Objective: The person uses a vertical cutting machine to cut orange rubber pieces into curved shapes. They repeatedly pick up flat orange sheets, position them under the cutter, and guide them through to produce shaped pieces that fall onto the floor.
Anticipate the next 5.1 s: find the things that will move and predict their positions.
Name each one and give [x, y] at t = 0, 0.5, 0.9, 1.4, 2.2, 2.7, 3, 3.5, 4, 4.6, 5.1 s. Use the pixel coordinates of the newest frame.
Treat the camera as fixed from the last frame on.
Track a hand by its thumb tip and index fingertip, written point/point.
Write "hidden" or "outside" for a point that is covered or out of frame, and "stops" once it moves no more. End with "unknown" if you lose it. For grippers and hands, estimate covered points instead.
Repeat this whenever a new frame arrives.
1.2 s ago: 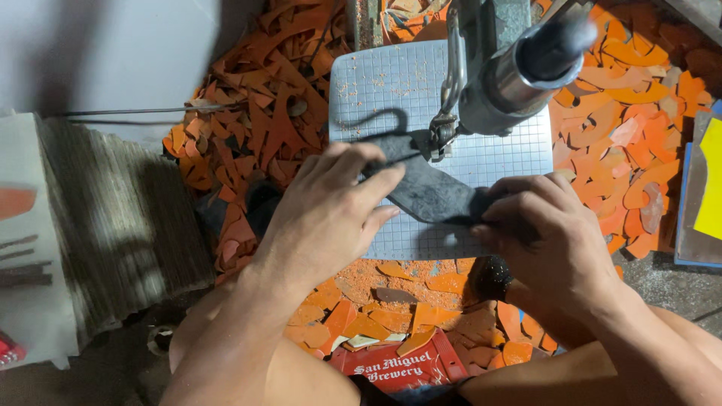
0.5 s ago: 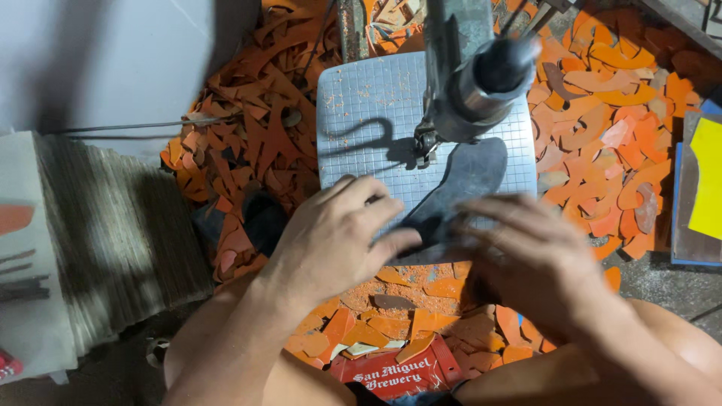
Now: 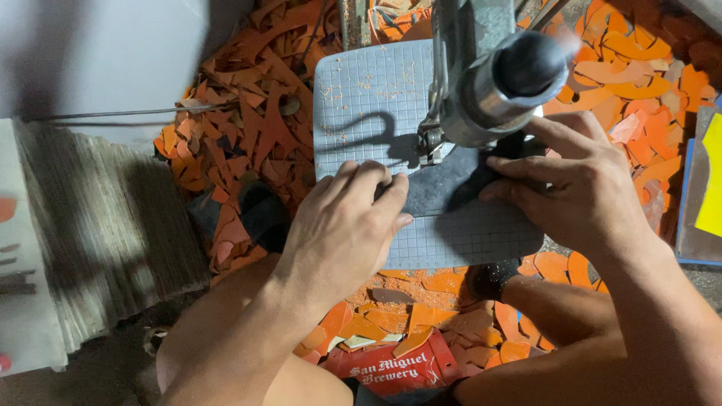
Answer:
dark curved rubber piece: [449, 180] [449, 181] [447, 174] [439, 172] [432, 163] [440, 165] [438, 162] [432, 168] [429, 168] [435, 160] [433, 155]
left hand: [411, 221]/[401, 180] [412, 218]/[400, 174] [398, 195]/[396, 169] [381, 176]/[383, 143] [385, 126]/[363, 91] [431, 193]/[396, 150] [417, 169]/[397, 135] [411, 151]/[415, 116] [412, 143]/[404, 109] [439, 201]/[404, 154] [429, 186]/[405, 133]
right hand: [502, 196]/[494, 161] [492, 190]/[493, 150] [487, 191]/[492, 154] [459, 199]/[483, 167] [436, 201]/[472, 183] [485, 221]/[482, 193] [470, 230]/[475, 198] [427, 230]/[445, 198] [426, 220]/[436, 185] [464, 185]/[460, 143] [453, 182]/[465, 138]

